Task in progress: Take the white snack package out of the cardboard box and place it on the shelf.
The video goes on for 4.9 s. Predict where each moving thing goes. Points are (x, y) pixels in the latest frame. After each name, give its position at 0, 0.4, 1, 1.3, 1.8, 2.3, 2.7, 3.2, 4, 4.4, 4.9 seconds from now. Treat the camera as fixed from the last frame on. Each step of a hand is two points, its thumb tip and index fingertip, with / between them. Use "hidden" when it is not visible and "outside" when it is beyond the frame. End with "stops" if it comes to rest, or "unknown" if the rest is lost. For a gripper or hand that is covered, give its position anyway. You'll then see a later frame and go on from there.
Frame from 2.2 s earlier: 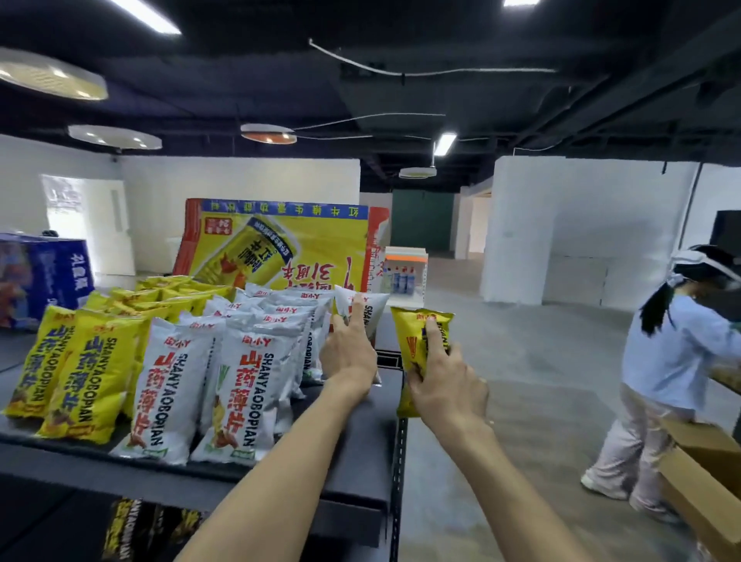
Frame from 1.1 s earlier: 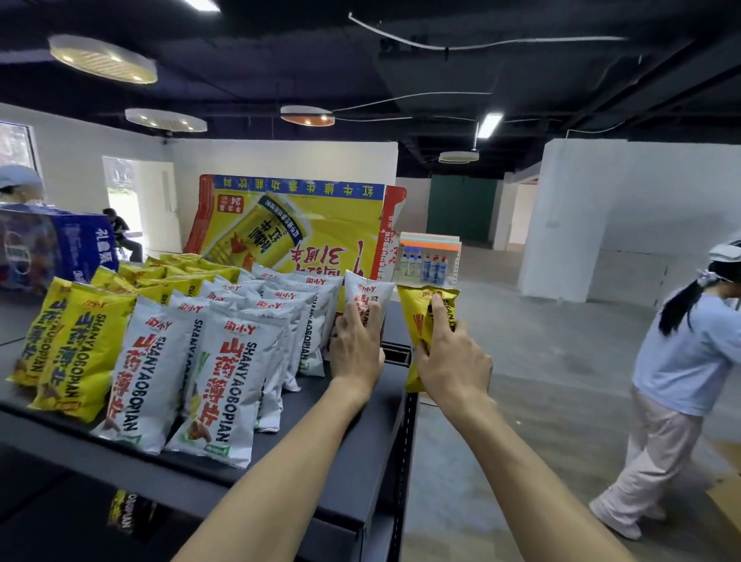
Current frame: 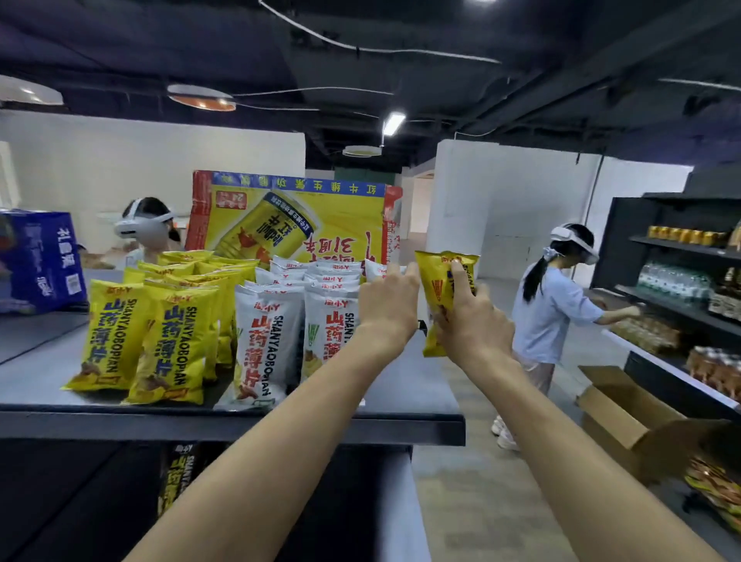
yellow yam chip bag: (445, 300) (404, 320) (170, 354) (94, 332) (89, 329) (105, 336) (111, 336) (77, 337) (111, 335) stops
left hand: (397, 298)/(408, 272) (340, 315)/(345, 278) (59, 390)/(63, 359) (16, 372)/(14, 338) (62, 355)/(73, 315) (89, 345)/(96, 326) (74, 347)/(87, 321) (41, 359)/(68, 295) (90, 391)/(91, 322) (89, 394)/(82, 332) (76, 405)/(69, 339)
right hand: (437, 307)/(459, 260) (396, 327)/(417, 269) (135, 364)/(170, 279) (60, 338)/(80, 263) (74, 338)/(81, 276) (70, 358)/(104, 297) (63, 354)/(117, 304) (26, 372)/(77, 316) (141, 383)/(160, 313) (138, 389)/(161, 328) (124, 389)/(154, 340)

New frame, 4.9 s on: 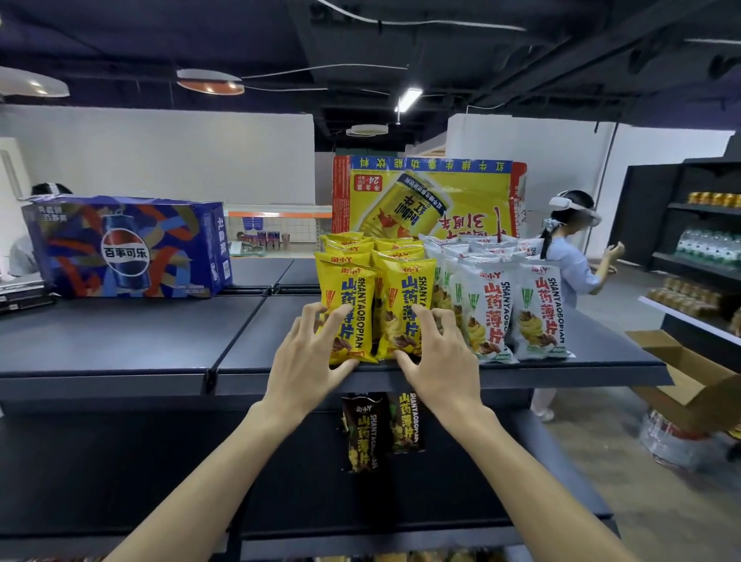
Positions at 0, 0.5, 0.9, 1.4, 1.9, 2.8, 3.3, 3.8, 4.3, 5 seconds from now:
white yam chip bag: hidden hidden hidden outside outside outside outside outside (611, 270) (538, 264)
left hand: (355, 363)/(346, 308) (375, 365)/(370, 320) (483, 382)/(472, 362) (588, 529)/(579, 514) outside outside outside (708, 470)/(690, 455) (609, 320)/(601, 307) (564, 321)/(578, 304)
right hand: (396, 349)/(416, 306) (426, 352)/(440, 316) (504, 380)/(512, 354) (644, 540)/(649, 523) outside outside outside outside (593, 276)/(610, 245) (522, 277)/(544, 247)

